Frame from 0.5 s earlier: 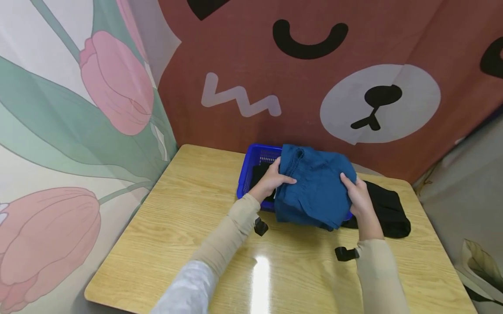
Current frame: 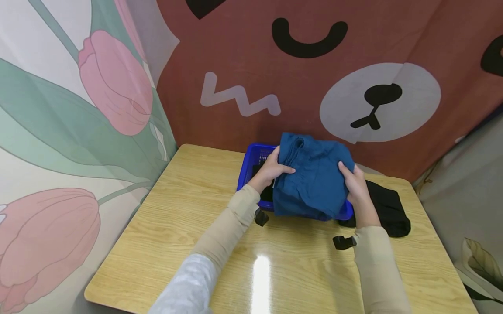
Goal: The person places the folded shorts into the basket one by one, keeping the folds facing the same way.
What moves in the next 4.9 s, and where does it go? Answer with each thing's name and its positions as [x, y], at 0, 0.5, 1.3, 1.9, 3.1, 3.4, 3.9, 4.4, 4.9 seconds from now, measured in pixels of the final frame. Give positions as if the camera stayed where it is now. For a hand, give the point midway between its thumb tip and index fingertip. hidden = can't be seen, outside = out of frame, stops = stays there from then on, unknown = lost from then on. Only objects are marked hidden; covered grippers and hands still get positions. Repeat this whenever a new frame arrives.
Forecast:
folded teal shorts: [313, 176] [309, 169] [305, 167] [301, 173] [296, 177] [295, 179] [294, 181] stops
left hand: [295, 156] [291, 149] [286, 152] [283, 158] [276, 167] [276, 168] [276, 171] [276, 170] [291, 181]
right hand: [342, 159] [339, 152] [331, 154] [326, 161] [321, 165] [320, 167] [321, 172] [314, 172] unknown

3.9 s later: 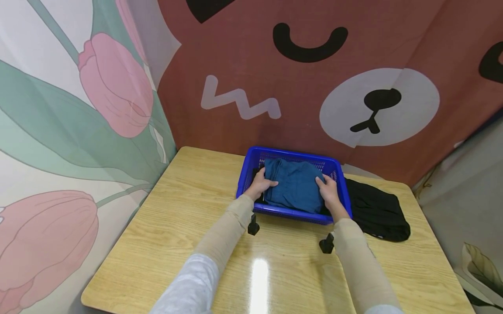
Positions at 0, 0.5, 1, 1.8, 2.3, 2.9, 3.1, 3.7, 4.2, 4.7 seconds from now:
left hand: [276, 174] [276, 173] [291, 184] [290, 190] [287, 190] unknown

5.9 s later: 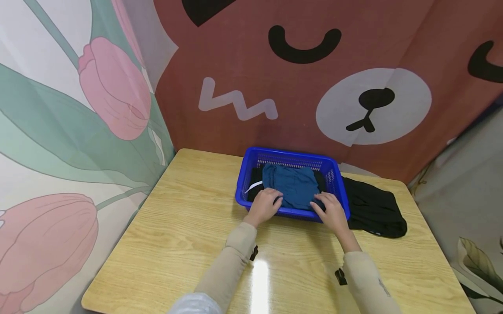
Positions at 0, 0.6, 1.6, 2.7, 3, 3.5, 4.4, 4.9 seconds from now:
left hand: [285, 198] [285, 203] [293, 226] [313, 236] [315, 235] [321, 231] [327, 229] [326, 230]
right hand: [315, 201] [323, 213] [352, 241] [372, 241] [372, 238] [374, 233] [404, 228] [413, 225]

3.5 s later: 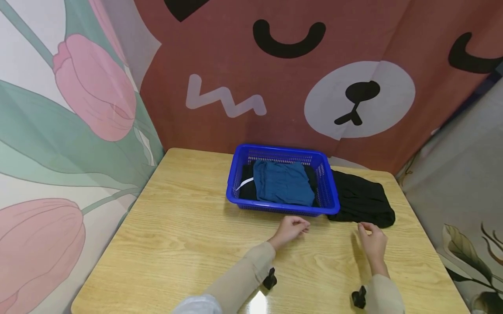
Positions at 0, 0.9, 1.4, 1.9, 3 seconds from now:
right hand: [364, 225] [393, 219] [401, 215] [394, 211] [399, 220]

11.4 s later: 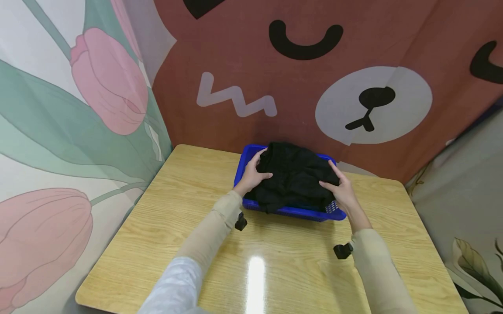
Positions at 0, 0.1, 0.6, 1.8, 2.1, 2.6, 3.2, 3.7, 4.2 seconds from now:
left hand: [273, 161] [272, 160] [270, 153] [263, 164] [276, 157] [289, 173] [286, 185] [276, 186] unknown
right hand: [326, 170] [325, 169] [322, 166] [320, 179] [321, 171] [293, 176] [291, 188] [291, 188] unknown

